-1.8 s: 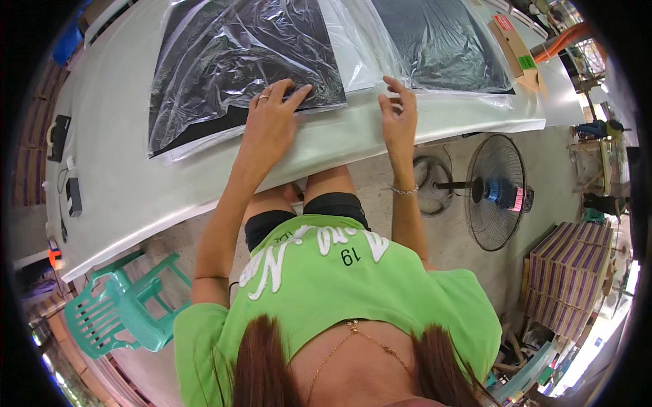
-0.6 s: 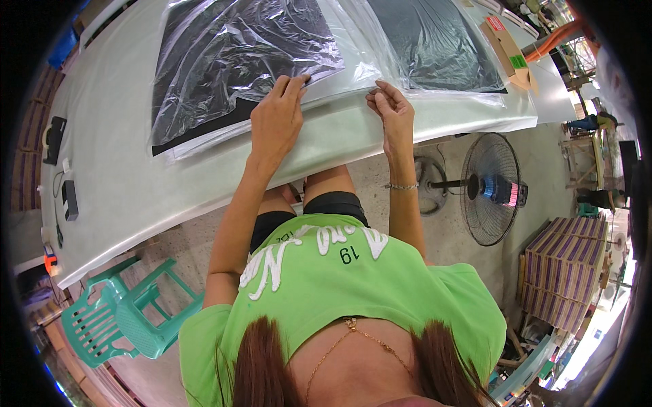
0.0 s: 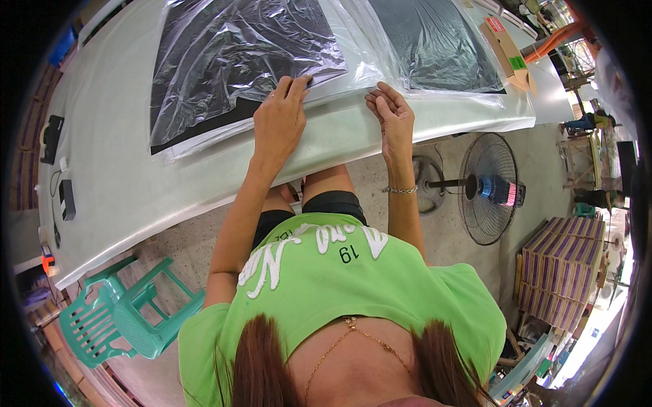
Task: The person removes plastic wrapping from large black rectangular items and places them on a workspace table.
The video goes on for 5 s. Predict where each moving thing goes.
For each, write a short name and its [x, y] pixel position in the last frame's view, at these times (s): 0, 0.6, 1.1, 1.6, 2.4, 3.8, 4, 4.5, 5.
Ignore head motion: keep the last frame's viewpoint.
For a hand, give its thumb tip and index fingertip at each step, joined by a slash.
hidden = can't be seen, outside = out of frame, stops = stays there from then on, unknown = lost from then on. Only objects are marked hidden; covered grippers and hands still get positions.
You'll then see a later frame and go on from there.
black sheet in clear plastic: [242, 56] [250, 50] [263, 59] [241, 74] [264, 28] [441, 39] stops
left hand: [304, 92]/[307, 79] [311, 86]/[318, 69] [224, 64]/[198, 46] [89, 100]/[92, 86] [209, 164]/[185, 157] [324, 95]/[321, 67] [315, 101]/[312, 74] [313, 100]/[310, 83] [312, 102]/[310, 85]
right hand: [378, 96]/[379, 85] [397, 54]/[373, 51] [329, 26]/[336, 5] [413, 44]/[431, 17] [394, 108]/[399, 93] [411, 100]/[409, 89] [373, 99]/[375, 86] stops

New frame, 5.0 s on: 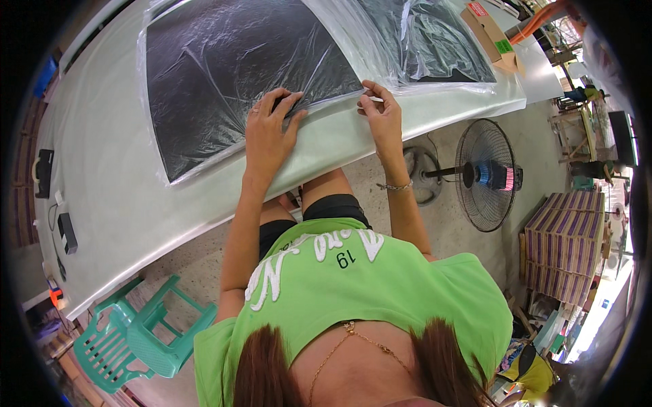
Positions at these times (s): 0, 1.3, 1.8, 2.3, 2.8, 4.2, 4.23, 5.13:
black sheet in clear plastic: [240, 73] [237, 75] [232, 67] [239, 57] [229, 62] [212, 68] [212, 68] [254, 109]
left hand: [303, 113]/[300, 95] [307, 100]/[300, 89] [303, 89]/[292, 74] [307, 68]/[290, 52] [292, 71]/[287, 58] [271, 65]/[261, 63] [271, 65]/[261, 63] [136, 133]/[104, 136]
right hand: [363, 97]/[363, 84] [379, 57]/[362, 50] [350, 35]/[335, 29] [330, 30]/[321, 24] [321, 34]/[313, 24] [308, 58]/[295, 42] [308, 58]/[295, 42] [346, 59]/[355, 24]

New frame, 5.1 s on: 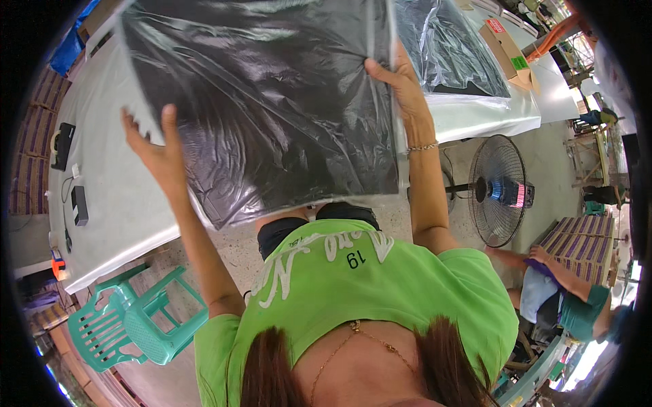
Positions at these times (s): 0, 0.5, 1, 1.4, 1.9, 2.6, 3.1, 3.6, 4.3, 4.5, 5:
black sheet in clear plastic: [280, 97] [236, 49] [282, 26] [434, 40] [430, 36] [450, 51] stops
black sheet in clear plastic: hidden hidden hidden [269, 57] [269, 57] [274, 70] [273, 69] [274, 69] [274, 65] stops
left hand: [167, 108]/[135, 108] [154, 146]/[140, 137] [219, 180]/[193, 171] [390, 89]/[365, 62] [416, 72]/[387, 50] [326, 111]/[322, 92] [326, 110]/[324, 96] [322, 106]/[325, 94] [345, 100]/[335, 81] [361, 88]/[345, 68] [331, 67]/[330, 65]
right hand: [367, 62]/[376, 31] [379, 77]/[381, 53] [390, 121]/[402, 104] [491, 100]/[495, 97] [493, 82]/[499, 76] [407, 113]/[408, 101] [401, 99]/[423, 82] [410, 109]/[419, 90] [393, 77]/[382, 70] [389, 71]/[383, 60] [383, 76]/[385, 64]

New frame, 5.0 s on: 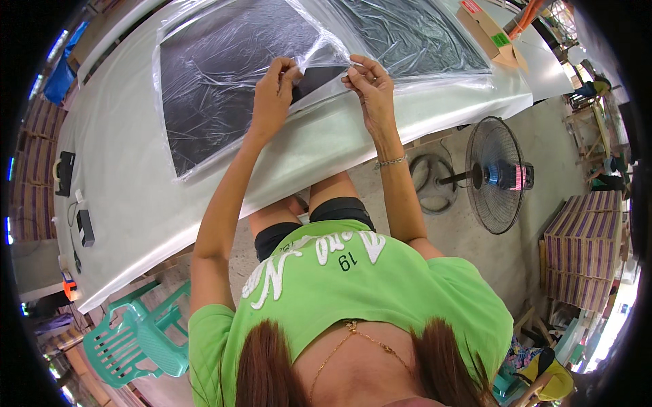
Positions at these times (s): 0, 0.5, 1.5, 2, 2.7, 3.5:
black sheet in clear plastic: [242, 73] [239, 74] [239, 77] [230, 78] [224, 96] [200, 84]
left hand: [297, 70]/[297, 69] [291, 43]/[295, 44] [301, 49]/[304, 52] [295, 56]/[298, 57] [106, 109]/[93, 114] [188, 196]/[168, 194]
right hand: [350, 71]/[352, 59] [354, 80]/[354, 70] [353, 76]/[351, 73] [363, 30]/[330, 35] [323, 49]/[334, 11] [345, 108]/[346, 91]

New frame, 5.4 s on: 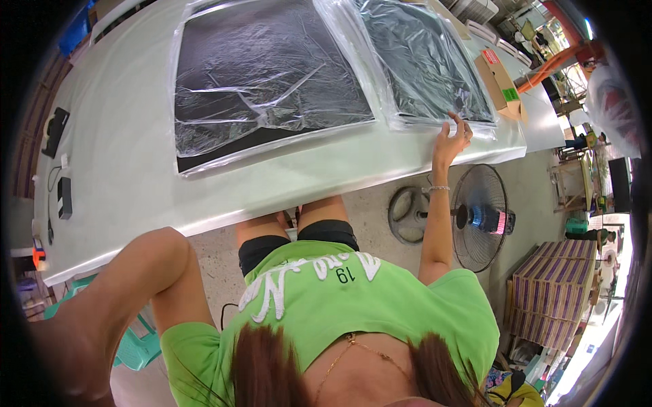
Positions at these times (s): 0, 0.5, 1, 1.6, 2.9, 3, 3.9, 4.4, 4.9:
black sheet in clear plastic: [426, 63] [432, 77] stops
black sheet in clear plastic: [265, 79] [265, 79] [265, 79] [263, 84] [262, 88] [262, 89] [267, 88] [276, 120] [281, 69]
right hand: [445, 125]/[449, 113] [410, 116]/[412, 103] [385, 114]/[379, 108] [381, 126]/[376, 118] [378, 131]/[376, 120] [380, 132]/[376, 119] [396, 106]/[388, 93] [361, 76]/[348, 76] [442, 55]/[449, 28]

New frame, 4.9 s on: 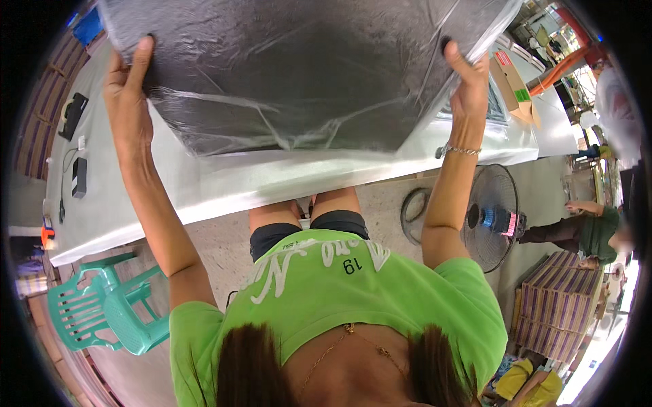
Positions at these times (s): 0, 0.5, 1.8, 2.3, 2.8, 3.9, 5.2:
black sheet in clear plastic: [301, 56] [296, 28] [447, 79] stops
left hand: [148, 42]/[144, 34] [237, 156]/[212, 140] [346, 91]/[345, 72] [313, 126]/[314, 108] [313, 126]/[312, 109] [328, 124]/[323, 105] [331, 105]/[330, 96]
right hand: [446, 44]/[454, 22] [397, 129]/[410, 116] [465, 119]/[466, 110] [390, 121]/[389, 109] [390, 123]/[387, 114] [397, 113]/[395, 98] [383, 122]/[385, 111]

